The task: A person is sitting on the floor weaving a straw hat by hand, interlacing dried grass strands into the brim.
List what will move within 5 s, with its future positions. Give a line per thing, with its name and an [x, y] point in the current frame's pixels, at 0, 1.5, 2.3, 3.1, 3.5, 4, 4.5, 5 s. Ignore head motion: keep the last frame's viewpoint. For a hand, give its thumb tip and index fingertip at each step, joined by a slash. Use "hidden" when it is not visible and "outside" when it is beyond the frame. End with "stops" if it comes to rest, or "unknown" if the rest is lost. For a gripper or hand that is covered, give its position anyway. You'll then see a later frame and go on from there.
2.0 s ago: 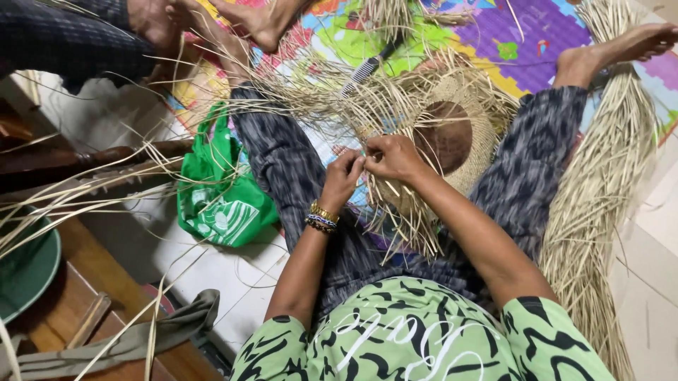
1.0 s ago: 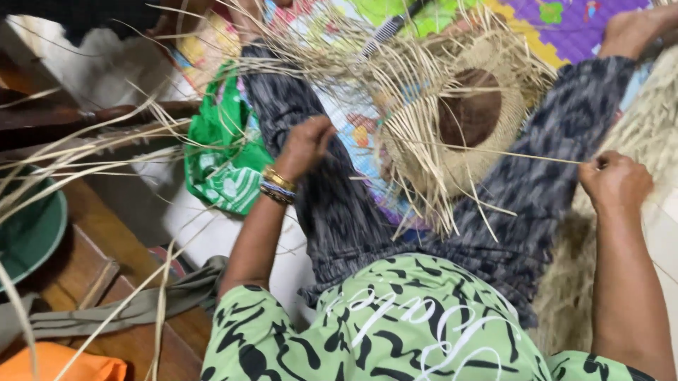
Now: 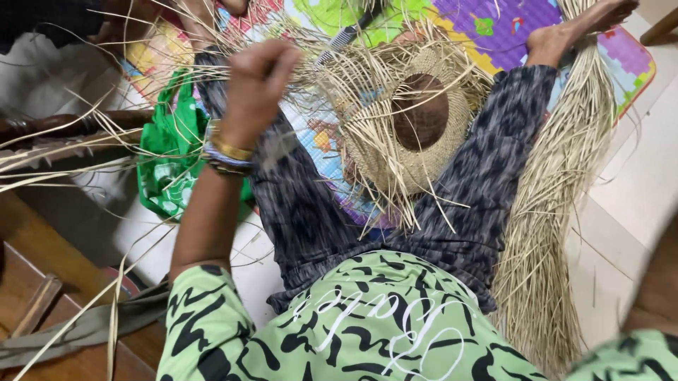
partly woven straw hat: [406, 122] [406, 122] [406, 122] [404, 115] [416, 107] [419, 107] [424, 93] [428, 90]
long dried grass strand: [424, 161] hidden [329, 117] [373, 107] [375, 106] [401, 113] [404, 108] [407, 107]
left hand: [300, 52]/[302, 57] [281, 90]/[278, 100] [277, 116]/[277, 115] [340, 135]/[339, 144] [337, 135]/[336, 140] [337, 139]/[336, 142] [339, 142]/[340, 140] [340, 141]/[342, 142]

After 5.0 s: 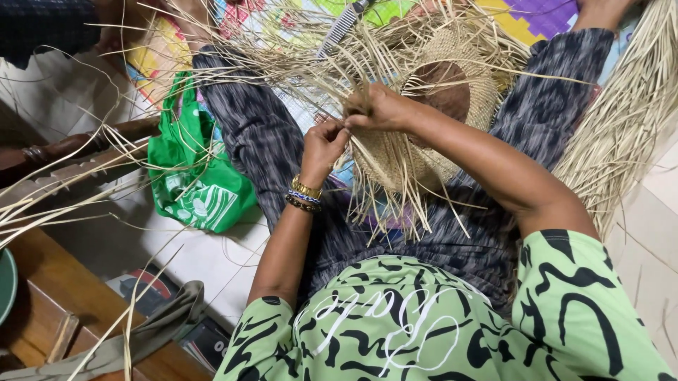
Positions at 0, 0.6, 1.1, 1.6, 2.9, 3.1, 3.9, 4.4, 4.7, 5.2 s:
partly woven straw hat: [424, 108] [419, 107] [419, 110] [416, 107] [407, 107] [407, 105] [403, 106] [410, 106] [421, 107] [442, 112]
left hand: [346, 131]/[349, 133] [344, 130]/[346, 135] [349, 128]/[351, 136] [350, 124]/[347, 135] [348, 115]/[339, 121] [353, 117]/[347, 122] [356, 110]/[344, 122] [366, 109]/[351, 112] [367, 105]/[354, 103] [368, 100]/[338, 97]
right hand: [352, 123]/[355, 123] [351, 123]/[350, 119] [352, 121]/[353, 121] [351, 115]/[350, 110] [360, 118]/[350, 117] [356, 106]/[346, 105] [355, 104]/[369, 98] [373, 135]/[371, 131] [418, 156]/[415, 154] [468, 175]/[466, 176]

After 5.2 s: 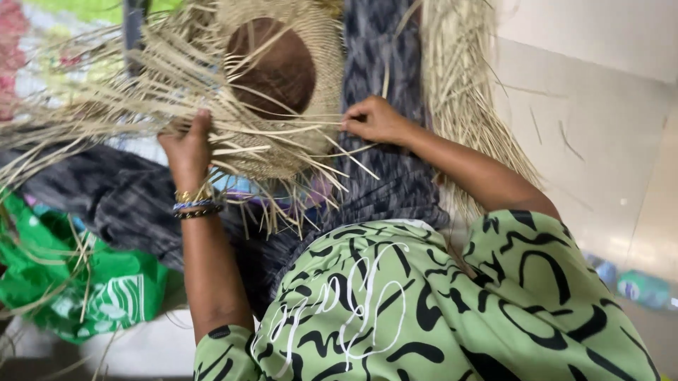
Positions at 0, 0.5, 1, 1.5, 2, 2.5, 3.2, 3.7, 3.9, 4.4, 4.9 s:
partly woven straw hat: [271, 85] [285, 71] [292, 73] [262, 81] [258, 80] [253, 87] [246, 104] [241, 98] [249, 94] [244, 98] [250, 97]
left hand: [210, 108]/[186, 119] [214, 103]/[199, 113] [217, 106]/[211, 110] [162, 128]/[177, 144] [175, 140]/[187, 149] [180, 160]/[172, 153] [138, 158]/[135, 151] [144, 138]/[148, 142] [187, 149]/[192, 153] [186, 146]/[196, 153] [194, 140]/[202, 146]
right hand: [342, 126]/[341, 127] [357, 137]/[362, 139] [249, 55]/[240, 68] [198, 133]/[188, 135] [190, 139]/[175, 139] [216, 101]/[215, 94] [215, 102]/[213, 95] [204, 111]/[205, 109] [203, 118]/[201, 115] [201, 126]/[202, 115] [215, 145]/[198, 138]

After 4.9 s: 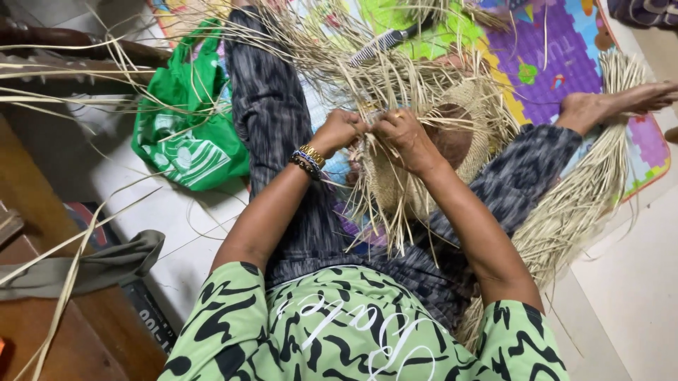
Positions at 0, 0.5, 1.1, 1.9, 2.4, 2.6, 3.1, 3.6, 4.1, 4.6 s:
partly woven straw hat: [430, 143] [423, 142] [458, 145] [441, 137] [432, 143] [433, 147] [439, 144] [443, 143] [414, 150] [436, 142]
left hand: [362, 127]/[360, 135] [360, 136]/[361, 134] [392, 122]/[393, 125] [379, 130]/[384, 122] [371, 132]/[370, 137] [377, 134]/[375, 142] [383, 133]/[382, 137] [386, 132]/[380, 138] [366, 130]/[356, 141] [383, 123]/[376, 129]
right hand: [375, 145]/[371, 131] [363, 137]/[360, 131] [401, 140]/[390, 130] [385, 120]/[382, 113] [378, 133]/[377, 125] [380, 137]/[384, 131] [386, 131]/[385, 119] [391, 121]/[395, 121] [412, 129]/[423, 127] [409, 104]/[412, 109]

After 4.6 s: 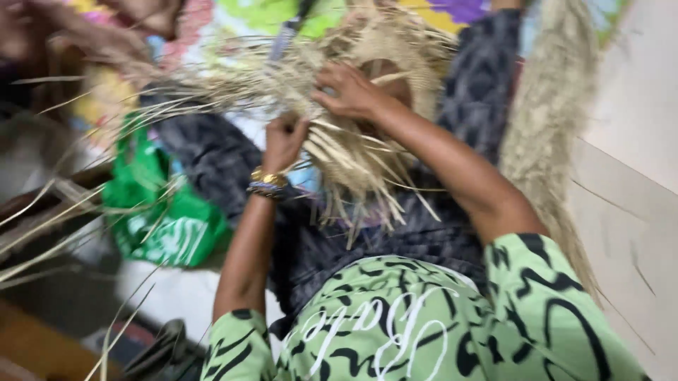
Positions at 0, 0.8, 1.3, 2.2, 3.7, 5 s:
partly woven straw hat: [374, 104] [372, 105] [372, 99] [373, 95] [371, 96] [355, 99]
left hand: [307, 120]/[305, 129] [311, 112]/[309, 126] [309, 109]/[308, 125] [314, 105]/[313, 116] [288, 137]/[292, 135] [296, 104]/[292, 107]
right hand: [317, 90]/[326, 92] [319, 110]/[328, 134] [361, 156]/[357, 153] [412, 179]/[417, 181] [534, 187]/[556, 190] [292, 141]/[325, 89]

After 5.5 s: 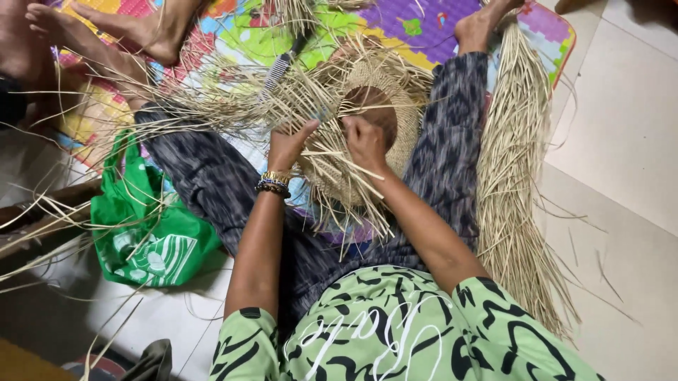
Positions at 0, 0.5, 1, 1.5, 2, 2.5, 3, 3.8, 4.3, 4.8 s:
partly woven straw hat: [360, 129] [372, 131] [375, 132] [371, 127] [372, 124] [374, 129] [358, 125] [358, 125] [367, 120] [361, 124]
left hand: [318, 123]/[310, 131] [326, 119]/[325, 122] [336, 130]/[331, 121] [325, 118]/[317, 135] [326, 119]/[308, 127] [296, 139]/[293, 157] [284, 142]/[282, 156] [282, 140]/[283, 148] [289, 139]/[290, 143] [281, 148]/[285, 149]
right hand: [343, 120]/[343, 126] [355, 122]/[355, 118] [354, 123]/[354, 116] [346, 132]/[355, 129] [318, 106]/[320, 106] [268, 182]/[263, 176] [326, 105]/[315, 101] [344, 111]/[339, 97] [314, 147]/[302, 118] [298, 144]/[299, 135]

